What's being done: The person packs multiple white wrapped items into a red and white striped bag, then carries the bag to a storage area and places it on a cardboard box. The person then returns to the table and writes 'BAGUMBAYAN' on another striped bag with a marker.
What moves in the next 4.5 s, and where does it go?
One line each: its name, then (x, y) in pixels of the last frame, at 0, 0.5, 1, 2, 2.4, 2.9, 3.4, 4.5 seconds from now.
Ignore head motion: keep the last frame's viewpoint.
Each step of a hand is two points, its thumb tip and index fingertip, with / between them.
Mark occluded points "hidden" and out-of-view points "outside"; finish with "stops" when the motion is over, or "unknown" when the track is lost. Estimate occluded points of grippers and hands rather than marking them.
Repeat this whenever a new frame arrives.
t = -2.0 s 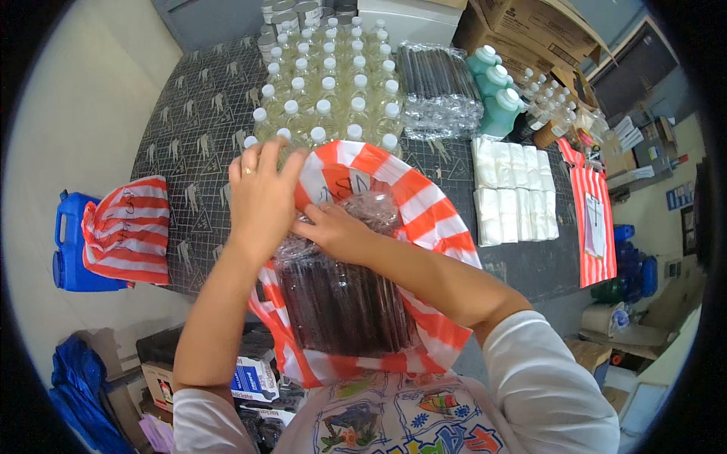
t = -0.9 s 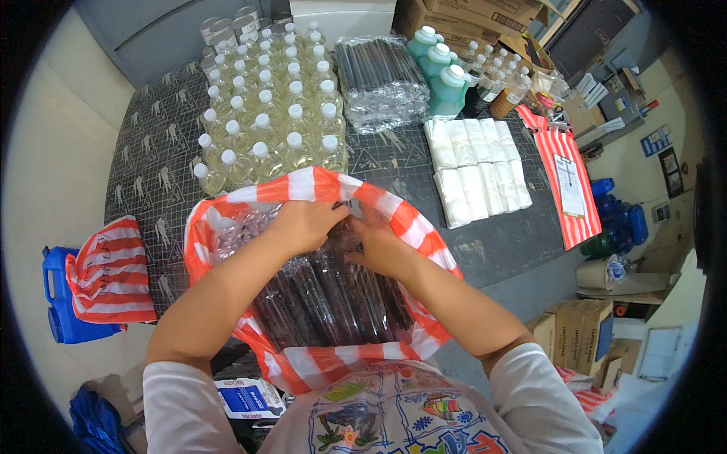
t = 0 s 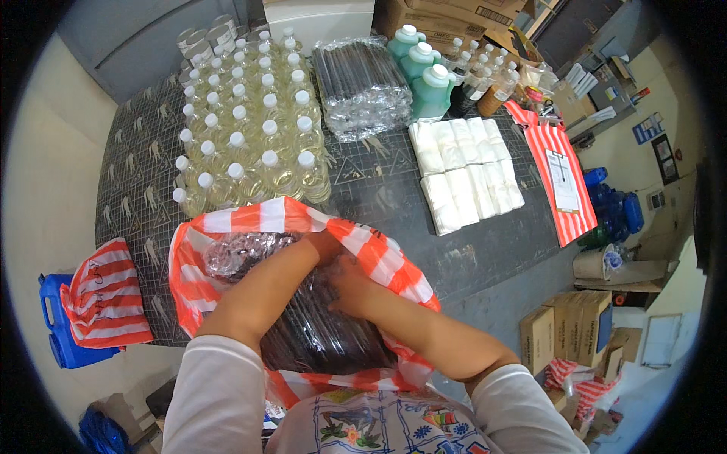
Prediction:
red and white striped plastic bag: (304, 297) (302, 309) (339, 287) (303, 285) (323, 302) (323, 302) (323, 302) (324, 284)
clear pack of black straws: (324, 323) (334, 327) (360, 303) (293, 301) (328, 331) (328, 331) (328, 331) hidden
clear pack of black straws: (361, 83) (361, 83) (361, 83) (353, 84) (432, 39) (243, 154) (331, 223) (359, 237)
left hand: (347, 250)/(339, 238) (340, 252)/(333, 242) (406, 287)/(405, 247) (387, 277)/(378, 252) (341, 281)/(318, 246) (159, 204)/(109, 128) (249, 249)/(238, 195) (394, 310)/(491, 248)
right hand: (328, 310)/(322, 277) (330, 309)/(315, 281) (423, 230)/(417, 189) (382, 88)/(381, 83) outside (313, 399)/(293, 397) (423, 247)/(422, 225) (409, 224)/(404, 208)

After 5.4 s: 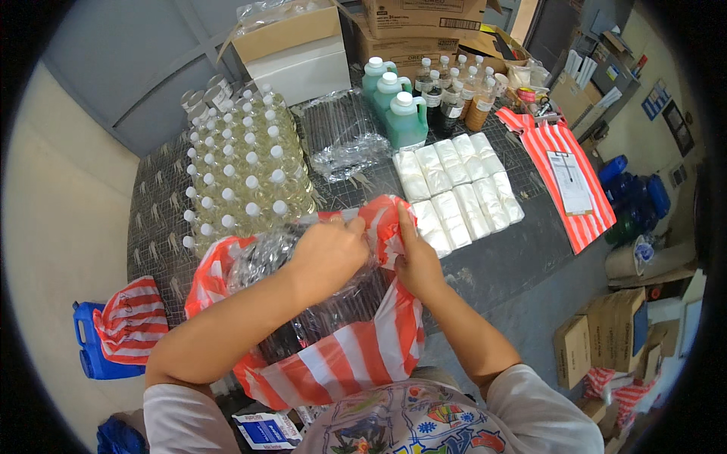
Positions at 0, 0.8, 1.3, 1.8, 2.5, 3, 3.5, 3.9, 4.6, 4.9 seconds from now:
red and white striped plastic bag: (312, 309) (299, 306) (323, 284) (324, 291) (303, 307) (303, 302) (290, 299) (277, 299) (320, 287) (318, 288)
clear pack of black straws: (312, 284) (306, 296) (291, 288) (327, 269) (321, 271) (329, 274) (334, 299) (356, 297) (345, 283) (341, 282)
left hand: (345, 253)/(352, 243) (339, 284)/(347, 274) (303, 221)/(311, 213) (287, 278)/(296, 242) (259, 277)/(249, 213) (343, 263)/(349, 196) (332, 284)/(349, 266) (359, 245)/(379, 219) (357, 221)/(356, 201) (345, 219)/(357, 188)
right hand: (397, 257)/(401, 208) (359, 242)/(356, 228) (291, 347)/(251, 308) (354, 262)/(332, 215) (312, 262)/(282, 238) (372, 211)/(422, 156) (396, 202)/(387, 182) (367, 252)/(371, 276) (368, 301)/(363, 277) (373, 291)/(379, 257)

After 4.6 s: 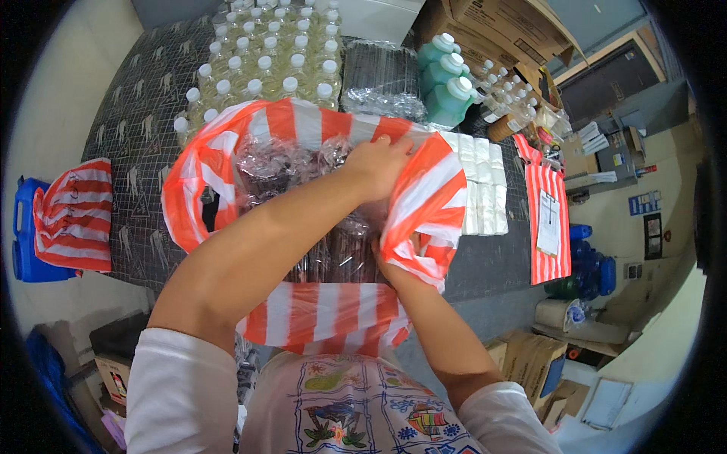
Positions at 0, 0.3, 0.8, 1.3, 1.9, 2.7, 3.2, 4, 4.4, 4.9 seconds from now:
red and white striped plastic bag: (318, 227) (316, 228) (333, 233) (336, 240) (350, 243) (377, 252) (403, 242) (367, 260) (358, 258) (375, 259)
clear pack of black straws: (352, 233) (348, 229) (373, 243) (394, 249) (398, 254) hidden hidden (427, 270) (385, 267) (409, 251)
left hand: (402, 175)/(403, 154) (392, 168)/(413, 143) (409, 208)/(415, 186) (417, 232)/(432, 194) (425, 241)/(439, 208) (402, 245)/(416, 201) (413, 244)/(414, 204) (356, 230)/(360, 183) (351, 207)/(337, 172) (263, 215)/(235, 179)
right hand: (362, 258)/(365, 232) (369, 249)/(385, 217) (376, 278)/(379, 250) (446, 164)/(453, 171) (451, 193)/(461, 184) (303, 445)/(263, 394) (467, 368)/(443, 348) (397, 213)/(408, 188) (371, 210)/(388, 195) (291, 200)/(303, 172)

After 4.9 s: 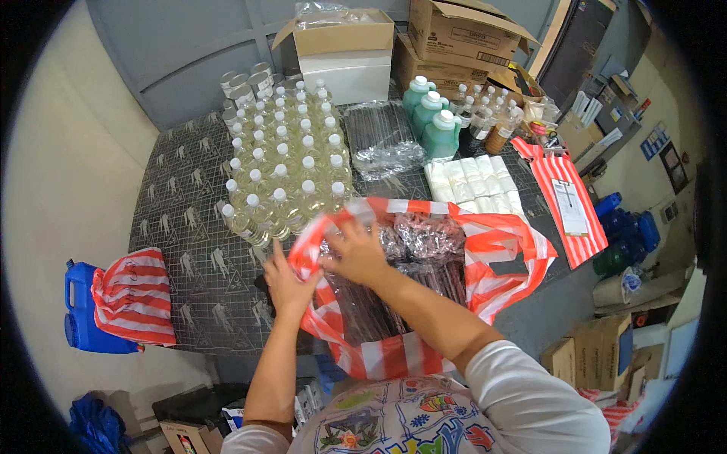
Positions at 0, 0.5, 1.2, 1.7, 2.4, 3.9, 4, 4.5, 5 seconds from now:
red and white striped plastic bag: (409, 284) (421, 294) (363, 298) (410, 297) (388, 328) (364, 264) (364, 261) (380, 253) (368, 286)
clear pack of black straws: (382, 138) (382, 138) (382, 138) (382, 138) (382, 138) (377, 138) (375, 138) (403, 43) (373, 286)
left hand: (312, 270)/(283, 245) (330, 171)/(325, 141) (269, 293)/(261, 257) (343, 340)/(345, 312) (308, 342)/(313, 310) (279, 398)/(235, 352) (292, 395)/(245, 350) (224, 339)/(219, 273) (197, 324)/(206, 269)
right hand: (331, 253)/(335, 229) (338, 255)/(335, 220) (308, 349)/(294, 319) (485, 296)/(505, 246) (359, 344)/(332, 334) (393, 152)/(414, 148) (391, 157)/(405, 151) (453, 96)/(451, 82) (434, 328)/(425, 312)

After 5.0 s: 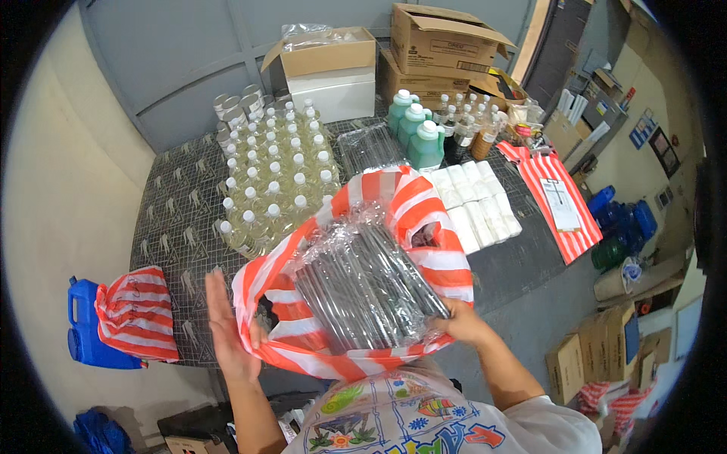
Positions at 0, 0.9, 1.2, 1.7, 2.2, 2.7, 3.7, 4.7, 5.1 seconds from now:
red and white striped plastic bag: (358, 278) (397, 269) (397, 266) (355, 264) (365, 260) (382, 347) (368, 313) (432, 274) (426, 280)
clear pack of black straws: (366, 284) (365, 277) (353, 277) (348, 285) (345, 277) hidden hidden hidden (369, 299)
clear pack of black straws: (369, 150) (369, 150) (369, 150) (369, 155) (381, 100) (298, 198) (365, 314) (421, 267) (428, 267)
left hand: (202, 318)/(209, 272) (372, 317)/(367, 272) (369, 325)/(368, 282) (375, 321)/(368, 283) (369, 319)/(362, 275) (373, 309)/(364, 274) (292, 272)/(289, 261) (429, 248)/(405, 224) (416, 291)/(395, 261)
right hand: (429, 323)/(419, 309) (525, 211)/(527, 194) (424, 154)/(428, 155) (386, 171)/(396, 175) (417, 113)/(414, 108) (465, 227)/(431, 203) (434, 341)/(440, 317) (549, 233)/(528, 207) (520, 207)/(530, 176)

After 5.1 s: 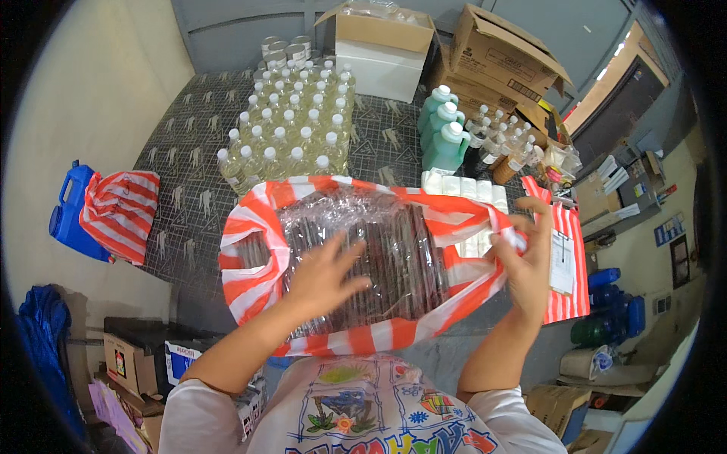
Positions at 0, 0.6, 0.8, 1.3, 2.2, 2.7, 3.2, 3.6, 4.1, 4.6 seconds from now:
red and white striped plastic bag: (358, 267) (341, 273) (341, 271) (309, 263) (315, 260) (321, 259) (321, 259) (306, 258) (318, 253) (337, 256)
clear pack of black straws: (312, 267) (296, 261) (297, 251) (283, 265) (265, 241) (302, 252) (269, 244) (269, 244) (269, 244) (273, 232)
clear pack of black straws: (381, 259) (353, 266) (362, 260) (360, 256) (343, 259) (355, 263) (346, 260) stops
left hand: (362, 280)/(354, 241) (318, 259)/(317, 226) (328, 257)/(328, 223) (207, 275)/(199, 212) (205, 226)/(199, 179) (315, 263)/(316, 227) (248, 232)/(241, 180) (199, 186)/(202, 136) (177, 170)/(198, 124) (296, 245)/(288, 198)
right hand: (497, 233)/(524, 203) (364, 296)/(374, 250) (368, 277)/(380, 234) (304, 309)/(277, 251) (281, 285)/(275, 226) (325, 282)/(339, 245) (358, 283)/(381, 237) (415, 264)/(465, 194) (472, 268)/(481, 195) (445, 268)/(444, 197)

